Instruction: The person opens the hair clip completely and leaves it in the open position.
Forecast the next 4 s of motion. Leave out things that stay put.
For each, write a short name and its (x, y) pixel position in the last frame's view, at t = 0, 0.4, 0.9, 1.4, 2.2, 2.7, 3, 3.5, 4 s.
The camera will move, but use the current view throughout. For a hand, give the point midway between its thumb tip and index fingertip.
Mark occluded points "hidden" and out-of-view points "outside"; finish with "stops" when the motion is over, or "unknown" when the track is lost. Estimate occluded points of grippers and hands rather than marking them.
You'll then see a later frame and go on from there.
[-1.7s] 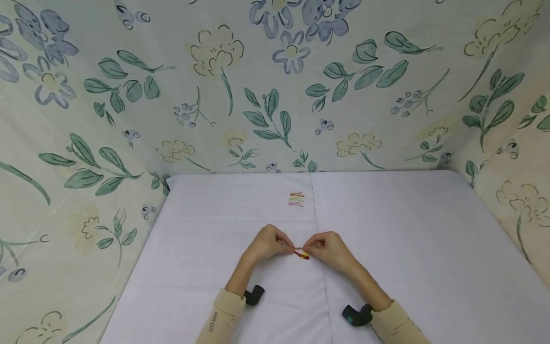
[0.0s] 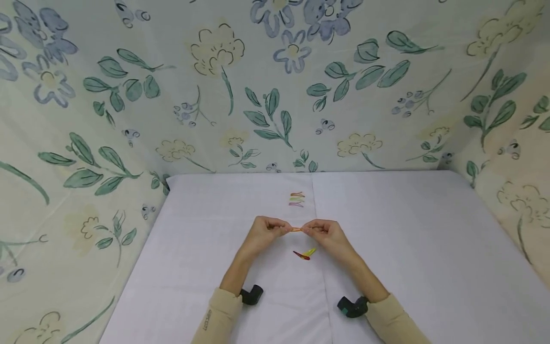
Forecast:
orange hair clip: (297, 229) (295, 228) (297, 228) (298, 226) (297, 223) (297, 212) stops
left hand: (294, 230) (293, 229) (294, 230) (297, 230) (296, 225) (296, 213) (295, 210) stops
right hand: (307, 231) (304, 231) (307, 232) (309, 230) (308, 226) (307, 216) (307, 213) stops

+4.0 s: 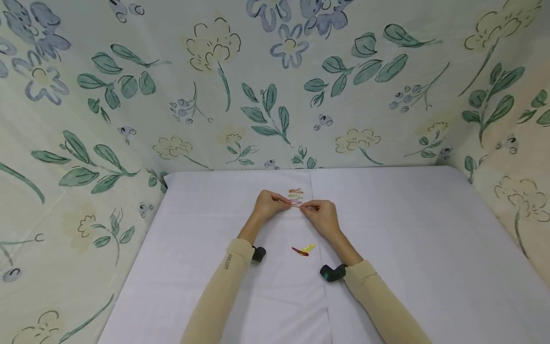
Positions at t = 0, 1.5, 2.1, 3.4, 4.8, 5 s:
dark red hair clip: (301, 252) (301, 252) (301, 252) (299, 254) (300, 229) (299, 227)
left hand: (294, 205) (288, 207) (289, 227) (296, 251) (301, 228) (299, 226)
right hand: (305, 208) (308, 211) (314, 238) (308, 256) (308, 233) (308, 232)

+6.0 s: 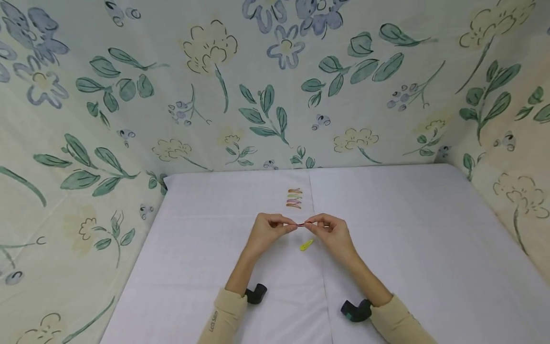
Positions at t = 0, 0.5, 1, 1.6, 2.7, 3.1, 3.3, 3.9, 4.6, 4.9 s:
left hand: (301, 227) (302, 224) (303, 223) (301, 225) (306, 228) (304, 225) (303, 227) (301, 226) (299, 224) (294, 215)

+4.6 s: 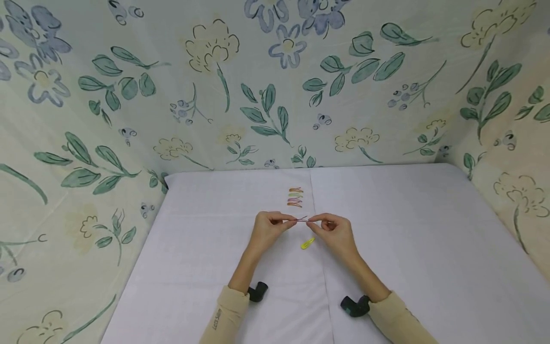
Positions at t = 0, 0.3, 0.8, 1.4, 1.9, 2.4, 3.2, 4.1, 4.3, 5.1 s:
dark red hair clip: (302, 220) (297, 214) (294, 210) stops
yellow hair clip: (308, 244) (308, 244) (308, 244) (308, 244) (308, 244) (308, 244) (301, 242) (299, 230) stops
left hand: (301, 222) (296, 214) (292, 211) (292, 208) (286, 215) (288, 236) (298, 243) (297, 231) stops
right hand: (312, 223) (307, 218) (305, 213) (306, 212) (316, 224) (317, 239) (312, 244) (309, 232) stops

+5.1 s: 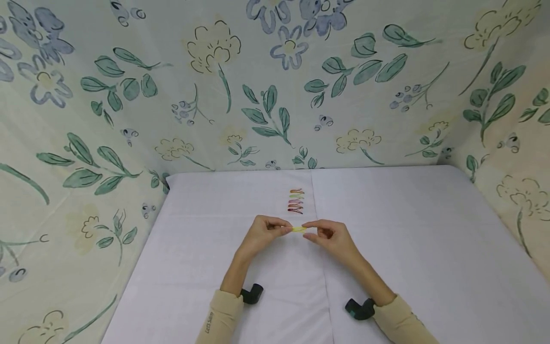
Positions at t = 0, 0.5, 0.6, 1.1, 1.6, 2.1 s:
yellow hair clip: (298, 228) (298, 232) (299, 231) (300, 226) (297, 224) (295, 218)
left hand: (296, 230) (297, 232) (298, 233) (300, 228) (296, 225) (293, 218)
right hand: (309, 233) (309, 235) (309, 234) (312, 231) (308, 228) (305, 221)

